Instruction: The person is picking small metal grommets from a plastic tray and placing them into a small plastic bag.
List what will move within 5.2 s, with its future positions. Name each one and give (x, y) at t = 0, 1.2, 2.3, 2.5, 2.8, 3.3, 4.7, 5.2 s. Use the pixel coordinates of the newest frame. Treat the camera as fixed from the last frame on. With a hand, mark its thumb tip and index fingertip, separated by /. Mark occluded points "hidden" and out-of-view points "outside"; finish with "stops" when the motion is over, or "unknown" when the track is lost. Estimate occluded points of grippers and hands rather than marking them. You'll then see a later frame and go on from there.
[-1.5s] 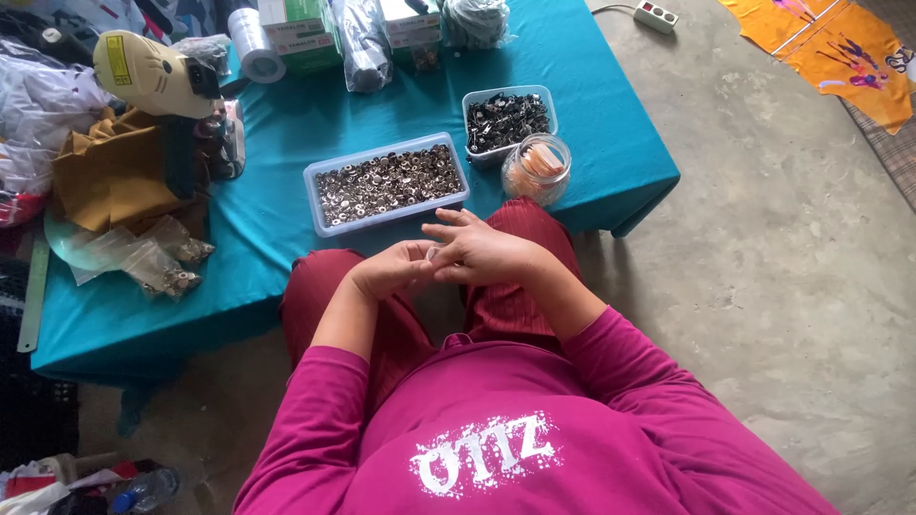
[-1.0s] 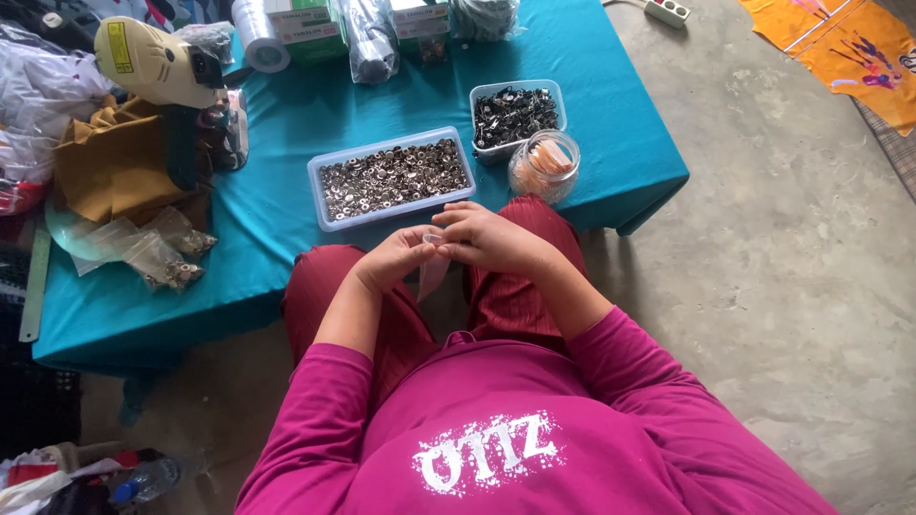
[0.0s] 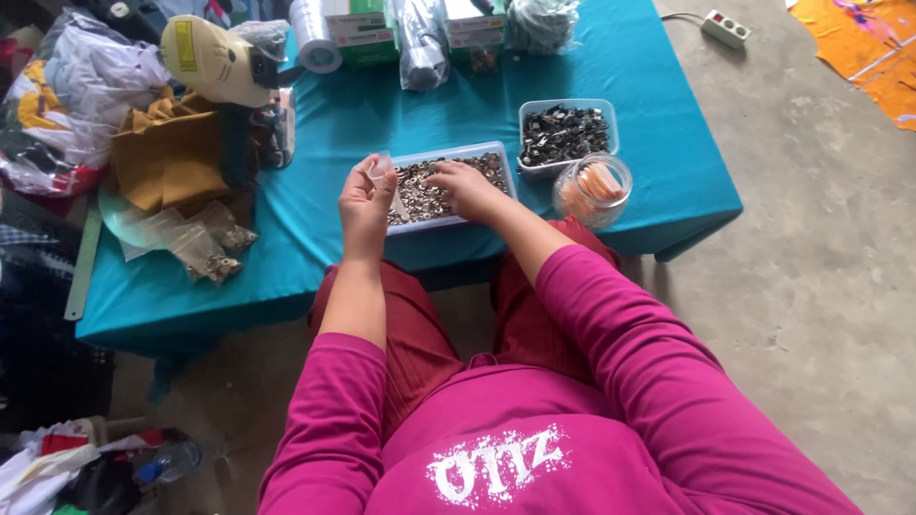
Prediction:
small clear zip bag: (386, 183) (399, 184) (421, 191) (423, 191) (424, 192) (434, 193) stops
handful of small metal grommets: hidden (458, 190) (475, 175) (474, 173) (468, 173) (454, 177) (445, 176) (444, 175)
left hand: (394, 173)/(378, 157) (417, 183)/(395, 164) (438, 201)/(417, 177) (440, 203)/(418, 178) (440, 202)/(420, 179) (448, 205)/(430, 180) stops
right hand: (444, 195)/(425, 181) (454, 207)/(452, 189) (472, 167)/(471, 154) (471, 167)/(470, 154) (468, 167)/(467, 152) (453, 178)/(447, 159) (450, 180)/(439, 164) (452, 179)/(439, 160)

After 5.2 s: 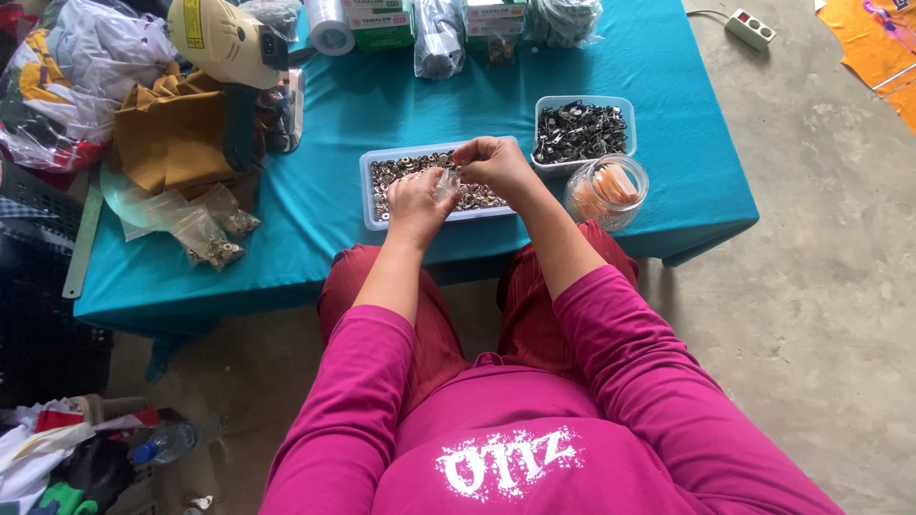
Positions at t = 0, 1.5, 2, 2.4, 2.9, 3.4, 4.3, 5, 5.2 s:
right hand: (464, 172)/(452, 152) (458, 171)/(442, 160) (484, 175)/(468, 163) (479, 200)/(471, 190) (478, 202)/(474, 181) (482, 178)/(475, 172) (490, 168)/(484, 149) (485, 170)/(479, 151) (489, 166)/(486, 146)

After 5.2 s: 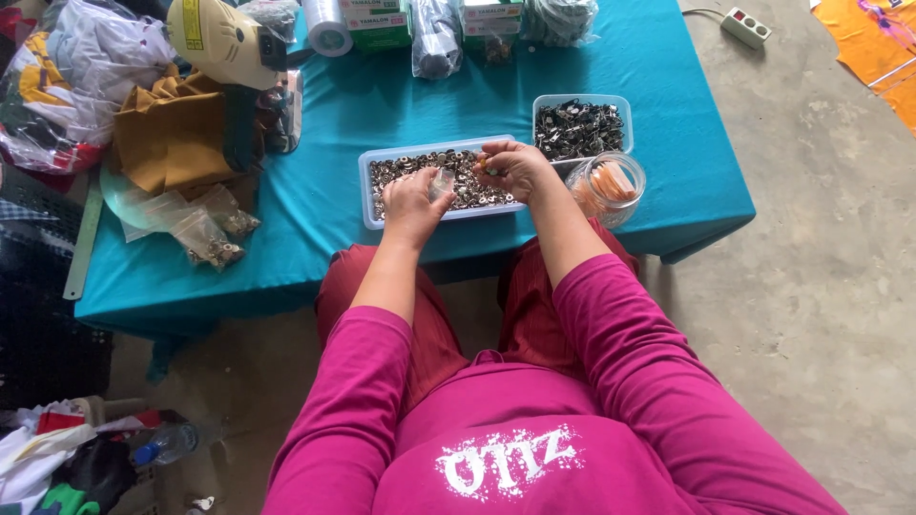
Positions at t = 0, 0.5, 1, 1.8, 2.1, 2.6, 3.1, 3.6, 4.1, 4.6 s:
handful of small metal grommets: (488, 167) (479, 165) (459, 167) stops
right hand: (486, 165)/(483, 145) (480, 168)/(475, 145) (464, 174)/(452, 155) (463, 179)/(449, 158) (461, 176)/(448, 159) (461, 178)/(449, 161) (466, 183)/(450, 167) (461, 179)/(448, 157) (462, 177)/(448, 155) (462, 169)/(447, 156)

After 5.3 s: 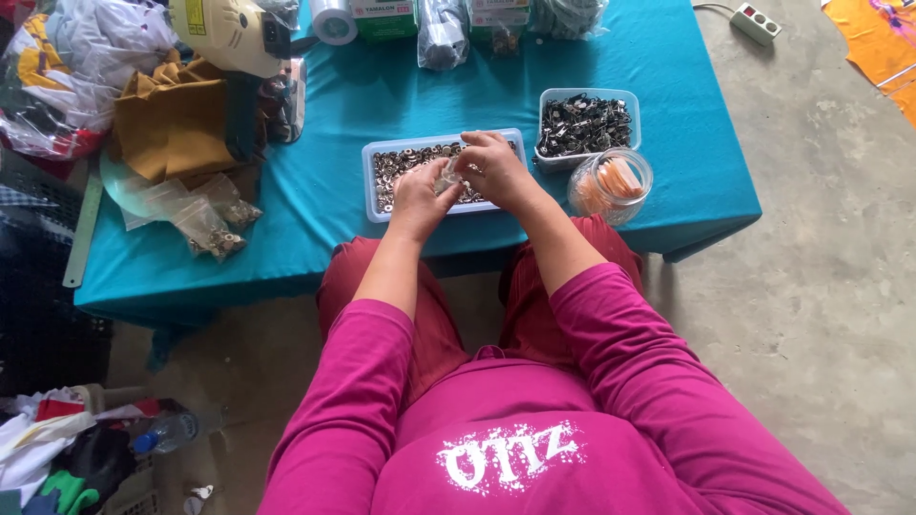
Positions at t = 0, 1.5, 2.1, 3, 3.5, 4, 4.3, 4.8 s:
small clear zip bag: (449, 175) (460, 161) (456, 174) (289, 192) (224, 208) stops
left hand: (462, 186)/(449, 163) (476, 189)/(471, 182) (471, 177)/(475, 176) (298, 194)/(301, 193) (227, 226)/(220, 214) (275, 220)/(243, 198) (394, 268)/(385, 242) (409, 314)/(397, 279)
right hand: (463, 172)/(457, 168) (467, 141)/(466, 145) (462, 157)/(464, 159) (538, 217)/(532, 208) (532, 215)/(527, 207) (530, 214)/(526, 210) (609, 189)/(616, 193) (618, 169)/(632, 164)

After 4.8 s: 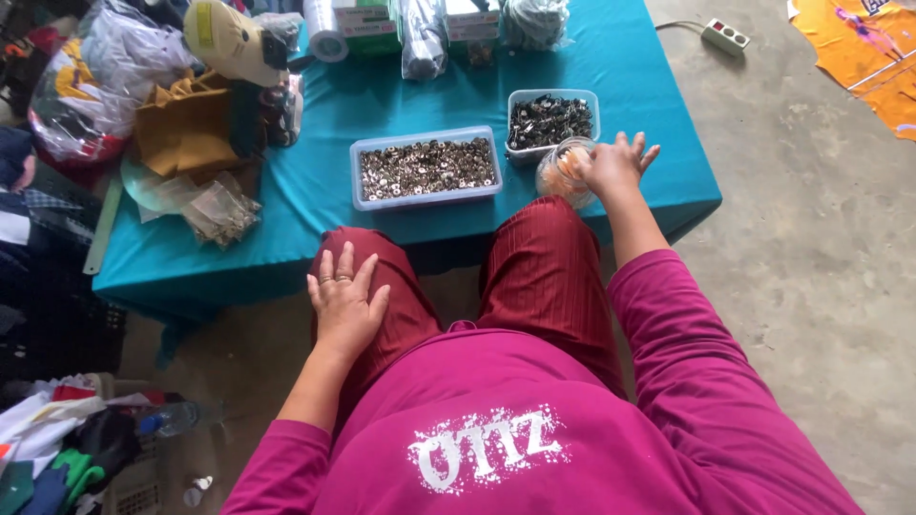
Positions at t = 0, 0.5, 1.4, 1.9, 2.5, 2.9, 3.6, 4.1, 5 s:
small clear zip bag: (577, 163) (599, 138) (437, 157) (432, 138) (434, 145) (440, 156) (441, 197) (439, 175) (404, 134)
left hand: (386, 289)/(375, 259) (385, 284)/(375, 255) (433, 142)/(446, 142) (432, 136)/(431, 140) (435, 145)/(437, 147) (440, 144)/(451, 148) (451, 191)/(462, 184) (451, 158)/(450, 161) (399, 123)/(397, 105)
right hand: (576, 160)/(590, 157) (621, 138)/(616, 140) (442, 140)/(443, 140) (442, 129)/(436, 115) (439, 144)/(436, 137) (448, 156)/(443, 151) (447, 184)/(450, 192) (449, 147)/(442, 159) (461, 123)/(453, 116)

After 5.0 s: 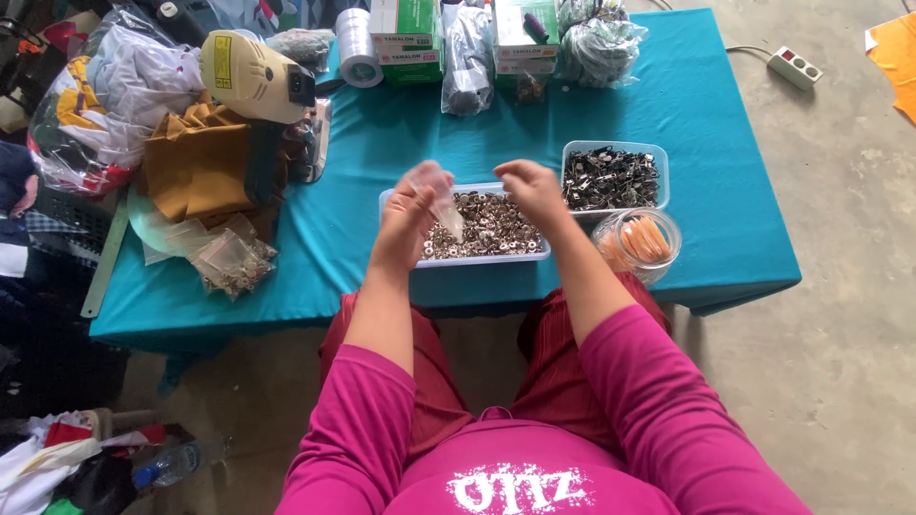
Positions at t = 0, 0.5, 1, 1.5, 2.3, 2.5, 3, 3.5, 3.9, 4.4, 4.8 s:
small clear zip bag: (439, 200) (420, 184) (427, 188) (436, 191) (447, 193) (449, 194) (457, 201) (470, 207) (476, 209) stops
handful of small metal grommets: hidden hidden hidden hidden (506, 214) (506, 211) (505, 200) (508, 194) (500, 194) stops
left hand: (435, 190)/(433, 163) (426, 180)/(407, 159) (434, 185)/(414, 163) (455, 191)/(430, 163) (466, 204)/(445, 175) (467, 205)/(446, 175) (474, 213)/(456, 181) (479, 222)/(471, 190) (485, 223)/(478, 192) stops
right hand: (504, 180)/(495, 171) (469, 204)/(464, 201) (503, 215)/(494, 201) (491, 226)/(490, 221) (507, 220)/(497, 208) (503, 203)/(499, 194) (503, 204)/(499, 184) (507, 200)/(503, 179) (499, 202)/(492, 182) stops

